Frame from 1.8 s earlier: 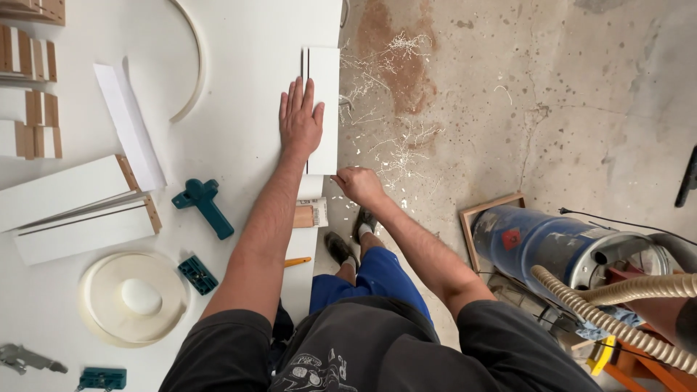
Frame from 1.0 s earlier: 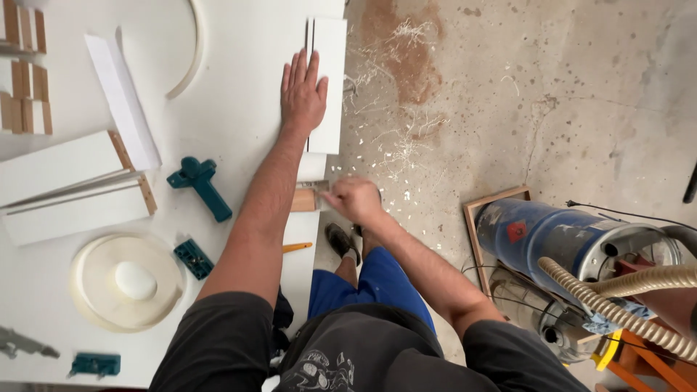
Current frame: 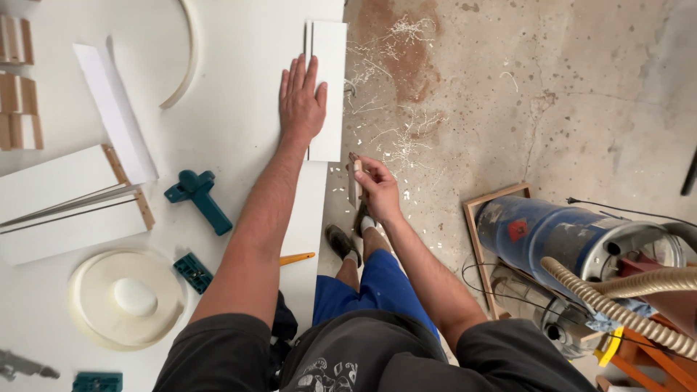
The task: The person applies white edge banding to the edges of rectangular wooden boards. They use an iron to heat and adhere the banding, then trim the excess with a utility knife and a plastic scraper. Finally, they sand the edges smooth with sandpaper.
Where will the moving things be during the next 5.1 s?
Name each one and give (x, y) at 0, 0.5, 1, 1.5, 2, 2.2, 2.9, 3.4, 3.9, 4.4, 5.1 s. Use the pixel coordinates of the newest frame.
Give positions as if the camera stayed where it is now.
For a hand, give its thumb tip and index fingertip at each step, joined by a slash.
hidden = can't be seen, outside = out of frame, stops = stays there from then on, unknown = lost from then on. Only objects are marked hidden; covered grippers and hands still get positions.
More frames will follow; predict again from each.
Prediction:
wooden sanding block with sandpaper: (354, 180) (347, 154) (348, 146) (349, 87) (350, 19) (346, 87) (346, 127) (343, 124) (342, 6) (342, 16) (339, 88)
right hand: (356, 173)/(360, 159) (341, 163)/(343, 153) (341, 159)/(342, 149) (340, 100)/(342, 92) (341, 38)/(345, 27) (338, 99)/(342, 89) (334, 139)/(330, 134) (338, 118)/(337, 107) (334, 21)/(335, 15) (344, 27)/(341, 14) (333, 100)/(332, 88)

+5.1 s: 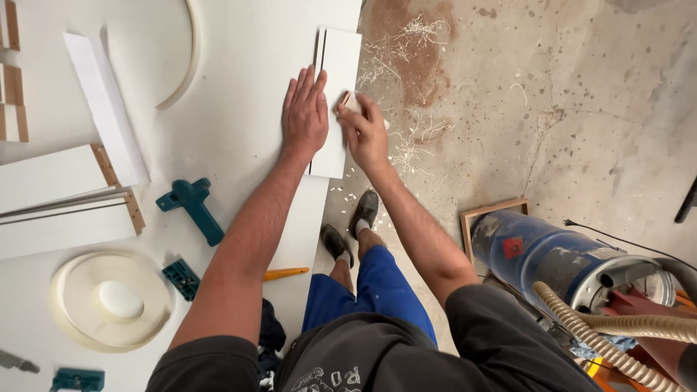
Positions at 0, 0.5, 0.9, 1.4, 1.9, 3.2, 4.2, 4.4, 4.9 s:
white grooved board: (334, 103) (331, 104) (331, 107) (331, 109) (331, 110) (336, 108) (332, 113) (332, 113) (332, 120)
wooden sanding block with sandpaper: (347, 103) outside (305, 215) (292, 213) stops
orange plastic scraper: (281, 273) (281, 273) (281, 273) (319, 253) (336, 210) (416, 70) (377, 240) (309, 264) (246, 278)
left hand: (321, 95)/(324, 71) (320, 95)/(321, 71) (318, 95)/(320, 72) (320, 96)/(321, 71) (319, 97)/(322, 74) (338, 100)/(324, 74) (338, 203)/(352, 208) (314, 263)/(310, 257) (248, 269)/(231, 270)
right hand: (341, 119)/(340, 107) (361, 8)/outside (282, 237)/(270, 242) (315, 266)/(322, 254) (339, 205)/(332, 213) (420, 67)/(412, 69) (384, 244)/(379, 231) (317, 267)/(317, 257) (325, 161)/(338, 158)

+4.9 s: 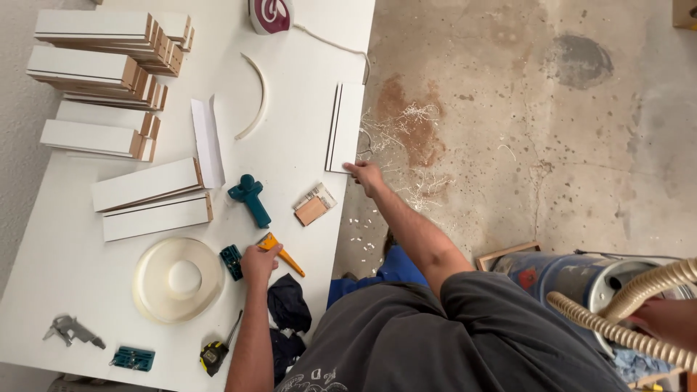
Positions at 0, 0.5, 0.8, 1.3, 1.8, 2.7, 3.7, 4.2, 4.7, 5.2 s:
white grooved board: (345, 128) (375, 112) (424, 106) (431, 85) (292, 76) outside (112, 24) stops
white grooved board: (147, 184) (147, 184) (147, 184) (147, 184) (147, 184) (147, 184) (141, 184) (143, 161) (269, 90) (298, 116)
left hand: (282, 245)/(268, 252) (367, 120)/(347, 132) (403, 118)/(387, 136) (414, 97)/(400, 117) (288, 95)/(295, 109) (255, 143)/(255, 152) (179, 159)/(162, 192) (170, 157)/(159, 164) (307, 122)/(292, 131) (309, 137)/(299, 144)
right hand: (341, 164)/(351, 167) (375, 170)/(378, 165) (423, 115)/(425, 118) (448, 58)/(432, 77) (341, 124)/(342, 128) (203, 16)/(206, 14) (273, 103)/(290, 109) (294, 98)/(298, 103) (280, 73)/(273, 71) (300, 104)/(296, 103)

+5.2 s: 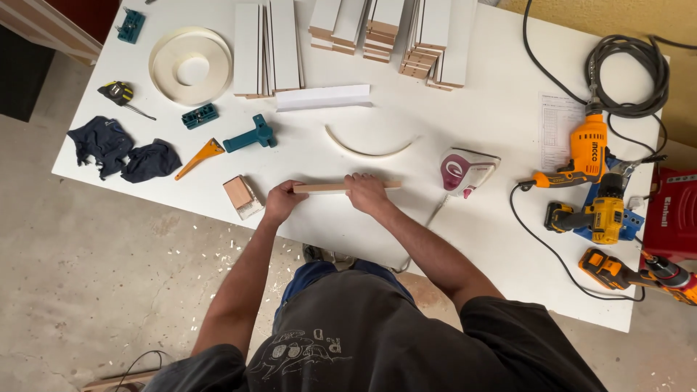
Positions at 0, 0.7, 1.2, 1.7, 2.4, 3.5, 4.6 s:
white grooved board: (345, 188) (339, 186) (339, 184) (329, 186) (338, 189) stops
white edge banding strip: (370, 155) (370, 155) (363, 151) (319, 181) (338, 183) (338, 181) hidden
folded white paper sheet: (322, 98) (322, 98) (322, 98) (322, 98) (322, 98) (322, 98) (336, 175)
left hand: (309, 197)/(304, 186) (301, 192)/(298, 185) (281, 197)/(285, 174) (294, 184)/(295, 178) (286, 183)/(287, 179) (289, 182)/(290, 178) (318, 170)/(321, 171)
right hand: (347, 191)/(351, 187) (394, 165)/(405, 154) (375, 151)/(378, 153) (343, 182)/(345, 181) (390, 178)/(391, 175) stops

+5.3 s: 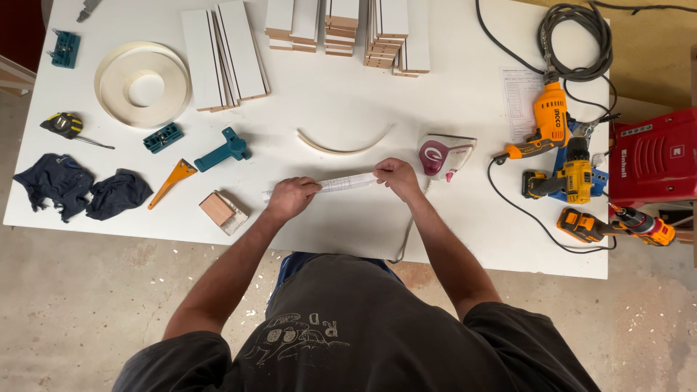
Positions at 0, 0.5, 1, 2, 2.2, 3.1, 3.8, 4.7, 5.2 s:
folded white paper sheet: (330, 185) (328, 185) (327, 188) (318, 192) (295, 196) (280, 201) (307, 196) (280, 201) (275, 202)
white and purple clothes iron: (444, 156) (444, 156) (408, 153) (354, 185) (336, 190) (308, 196) (362, 192) (305, 198) (296, 200)
left hand: (314, 192)/(318, 190) (324, 191)/(329, 190) (324, 191)/(329, 190) (315, 193)/(314, 188) (264, 200)/(252, 195) (272, 208)/(261, 188) (271, 205)/(271, 193) (271, 206)/(266, 195) (269, 200)/(263, 195)
right hand: (374, 174)/(375, 168) (427, 183)/(443, 187) (406, 162)/(423, 156) (344, 182)/(363, 176) (325, 187)/(346, 179) (297, 192)/(319, 181) (352, 191)/(375, 181) (292, 197)/(312, 185) (283, 199)/(304, 186)

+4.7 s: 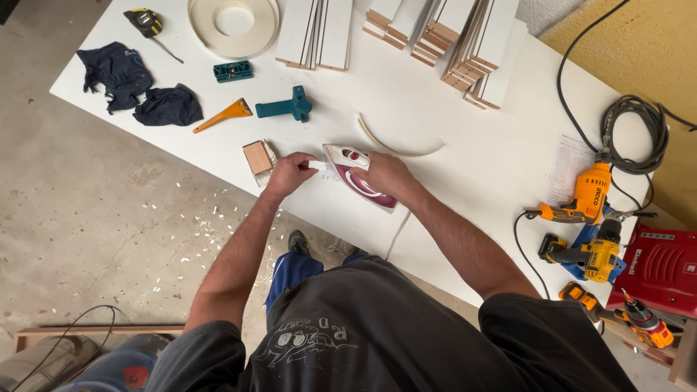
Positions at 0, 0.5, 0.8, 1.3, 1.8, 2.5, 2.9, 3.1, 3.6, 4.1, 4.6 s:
folded white paper sheet: (326, 171) (322, 169) (343, 172) (346, 173) (337, 169) (392, 172) (394, 173) (395, 173) (394, 174) (394, 174) (324, 167)
white and purple clothes iron: (360, 175) (352, 174) (391, 181) (402, 183) (383, 179) (324, 167) (320, 167) (320, 168) (320, 167) (320, 168) (360, 176)
left hand: (316, 172)/(316, 160) (318, 165)/(313, 158) (316, 164)/(306, 161) (327, 175)/(320, 173) (314, 170)/(312, 174) (296, 174)/(302, 166) (295, 176)/(301, 168) (295, 176)/(301, 168) (295, 177)/(301, 169) (299, 180)/(302, 169) (318, 174)/(320, 176)
right hand: (352, 170)/(371, 166) (343, 168)/(363, 164) (385, 172)/(404, 170) (397, 177)/(416, 176) (374, 173)/(394, 169) (314, 163)/(335, 157) (310, 162)/(331, 156) (310, 162)/(331, 156) (309, 163)/(330, 156) (310, 163)/(331, 157) (350, 168)/(371, 163)

